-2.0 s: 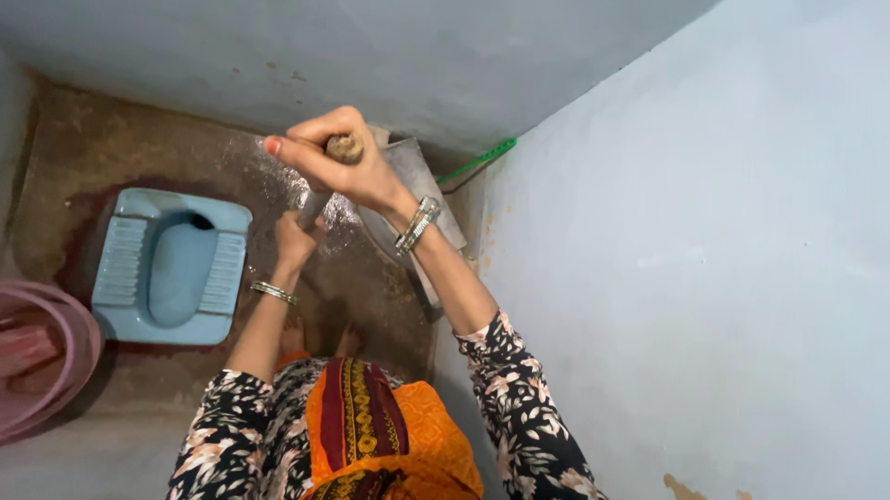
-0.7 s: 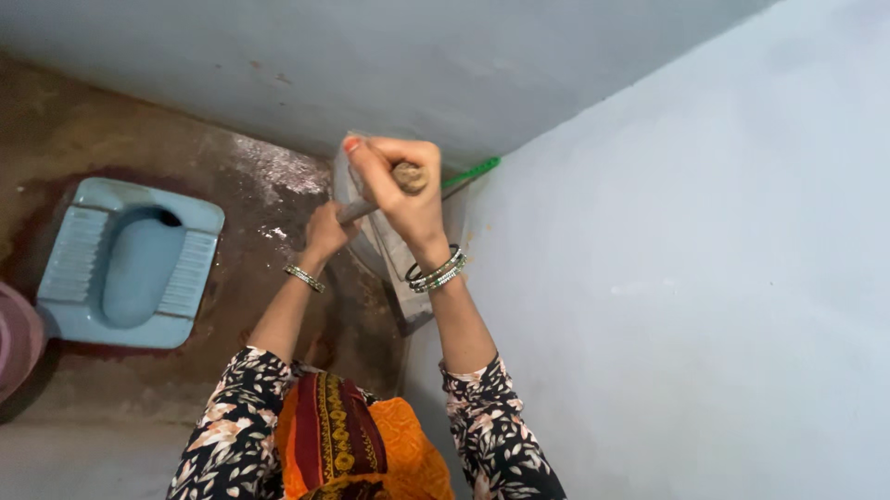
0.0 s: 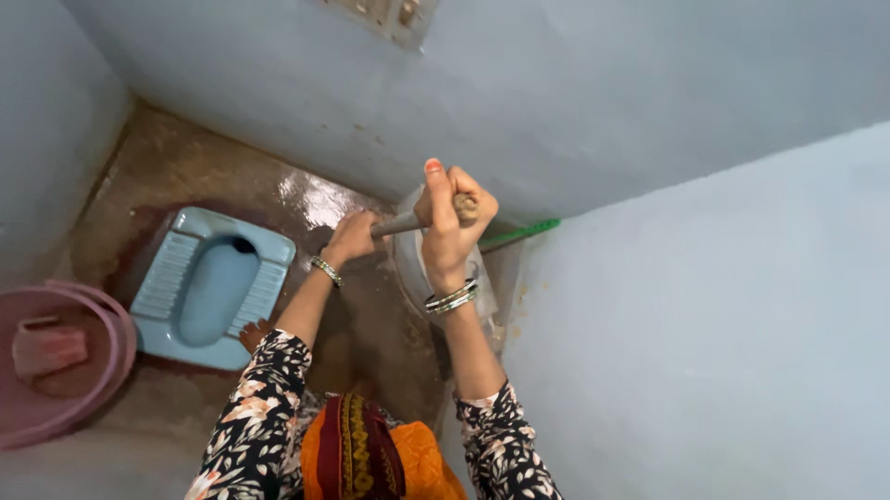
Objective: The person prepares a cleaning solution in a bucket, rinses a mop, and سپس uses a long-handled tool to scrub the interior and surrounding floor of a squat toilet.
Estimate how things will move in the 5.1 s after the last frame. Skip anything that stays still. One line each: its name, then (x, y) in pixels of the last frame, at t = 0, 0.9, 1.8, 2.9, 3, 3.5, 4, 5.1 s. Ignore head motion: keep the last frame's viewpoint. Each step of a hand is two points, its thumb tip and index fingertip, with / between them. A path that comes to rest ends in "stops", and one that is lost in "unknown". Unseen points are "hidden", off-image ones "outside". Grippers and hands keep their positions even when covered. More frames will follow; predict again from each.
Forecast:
long-handled mop: (389, 226) (143, 102) (54, 162) (157, 120) (194, 123) (364, 169) (463, 207) (300, 122)
left hand: (386, 239)/(377, 234) (163, 132)/(179, 123) (114, 183)/(101, 182) (187, 122)/(190, 139) (219, 125)/(223, 142) (372, 167)/(368, 179) (453, 220)/(453, 212) (318, 175)/(313, 158)
right hand: (434, 165)/(451, 210) (93, 19)/(143, 73) outside/(32, 90) (126, 60)/(137, 84) (181, 65)/(226, 103) (401, 128)/(432, 166) (507, 158)/(529, 203) outside/(318, 54)

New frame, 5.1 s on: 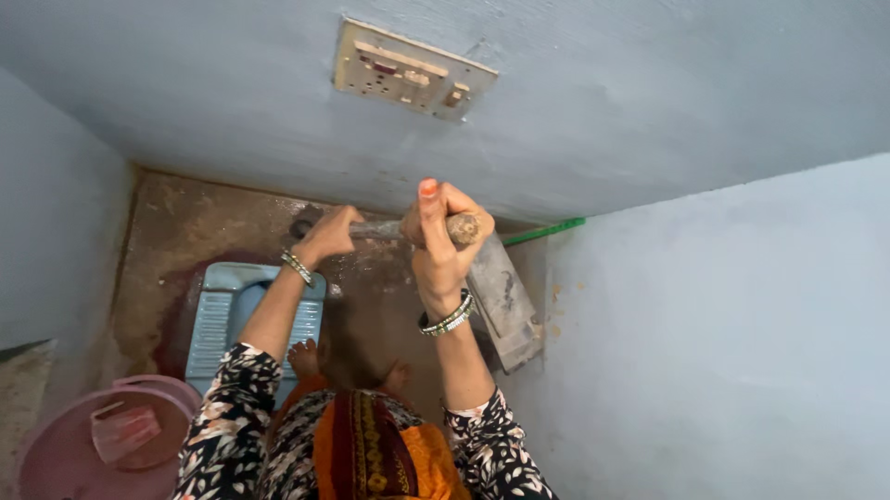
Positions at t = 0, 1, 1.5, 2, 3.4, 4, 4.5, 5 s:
long-handled mop: (371, 229) (323, 243) (463, 260) (539, 290) (292, 253) (334, 278) (465, 299) (537, 332)
left hand: (368, 243)/(359, 225) (305, 248)/(303, 228) (441, 248)/(438, 243) (510, 280)/(509, 279) (281, 262)/(275, 241) (334, 268)/(328, 273) (448, 287)/(445, 286) (506, 318)/(503, 309)
right hand: (431, 185)/(437, 232) (388, 215)/(408, 254) (550, 260)/(559, 299) (635, 296)/(630, 334) (372, 229)/(378, 266) (386, 274)/(414, 306) (542, 310)/(553, 345) (631, 338)/(634, 378)

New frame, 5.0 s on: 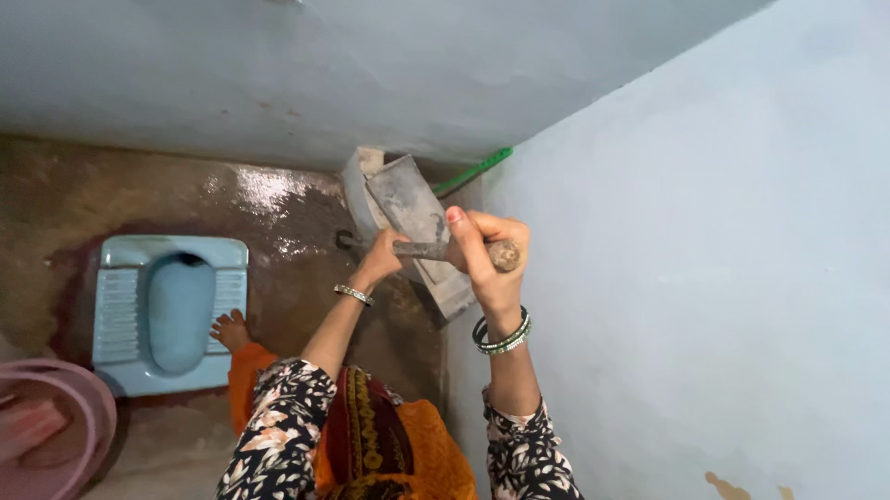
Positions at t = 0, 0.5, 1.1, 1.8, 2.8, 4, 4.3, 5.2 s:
long-handled mop: (414, 250) (395, 265) (316, 313) (330, 330) (408, 268) (434, 344) (438, 294) (457, 322)
left hand: (411, 253)/(407, 244) (383, 274)/(374, 250) (327, 299)/(312, 301) (323, 328)/(311, 336) (399, 258)/(389, 252) (404, 334)/(391, 331) (423, 275)/(406, 267) (441, 298)/(430, 294)
right hand: (455, 211)/(468, 260) (468, 219)/(478, 264) (334, 294)/(344, 337) (350, 293)/(368, 328) (457, 251)/(475, 285) (501, 334)/(514, 366) (495, 301)/(513, 324) (506, 341)/(520, 369)

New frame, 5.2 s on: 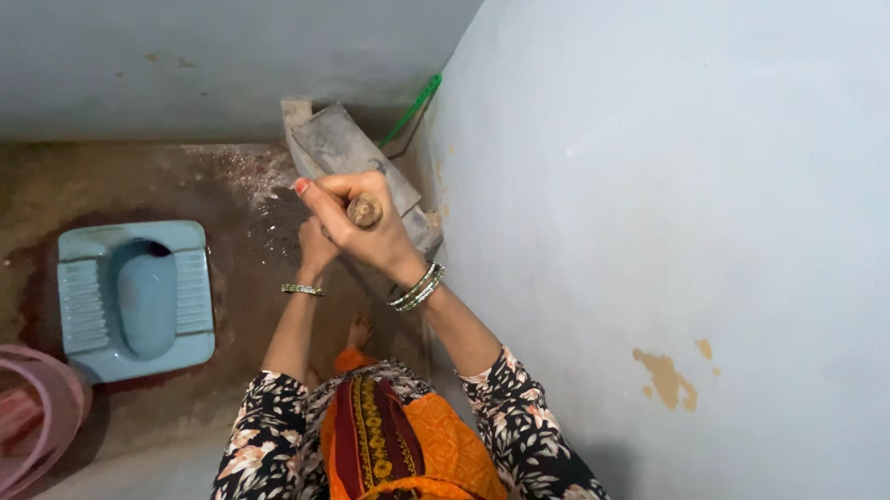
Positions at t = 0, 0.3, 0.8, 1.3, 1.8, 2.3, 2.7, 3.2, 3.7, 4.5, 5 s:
long-handled mop: (334, 222) (332, 269) (310, 307) (356, 288) (452, 286) (489, 304) (474, 307) (380, 306) (286, 288) (292, 335) (399, 318)
left hand: (352, 221)/(344, 220) (350, 267)/(335, 266) (313, 317)/(298, 312) (352, 284)/(352, 275) (451, 269)/(440, 262) (492, 276)/(487, 268) (475, 304)/(471, 291) (364, 310)/(364, 292) (285, 287)/(287, 273) (297, 326)/(287, 324) (395, 307)/(388, 298)
right hand: (303, 187)/(337, 225) (310, 223)/(333, 267) (311, 258)/(332, 293) (362, 277)/(405, 297) (472, 275)/(496, 307) (508, 290)/(528, 321) (510, 284)/(516, 324) (437, 286)/(441, 327) (310, 270)/(324, 309) (275, 301)/(316, 328) (427, 297)/(451, 333)

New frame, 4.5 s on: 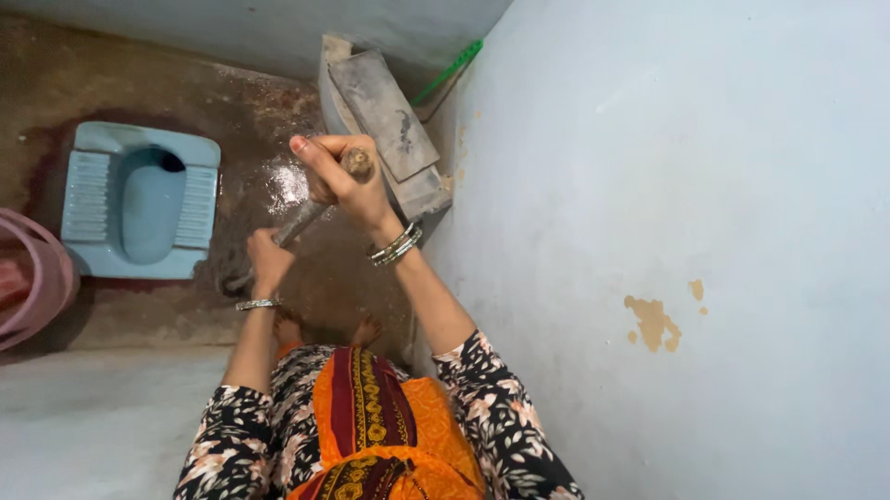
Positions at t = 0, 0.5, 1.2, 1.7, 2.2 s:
long-handled mop: (296, 224) (402, 231) (481, 247) (409, 211) (282, 154)
left hand: (297, 236)/(288, 234) (395, 240)/(389, 230) (470, 259)/(460, 258) (402, 234)/(393, 224) (278, 173)/(284, 155)
right hand: (300, 142)/(332, 183) (444, 170)/(458, 214) (524, 198)/(532, 241) (452, 137)/(471, 184) (300, 126)/(312, 164)

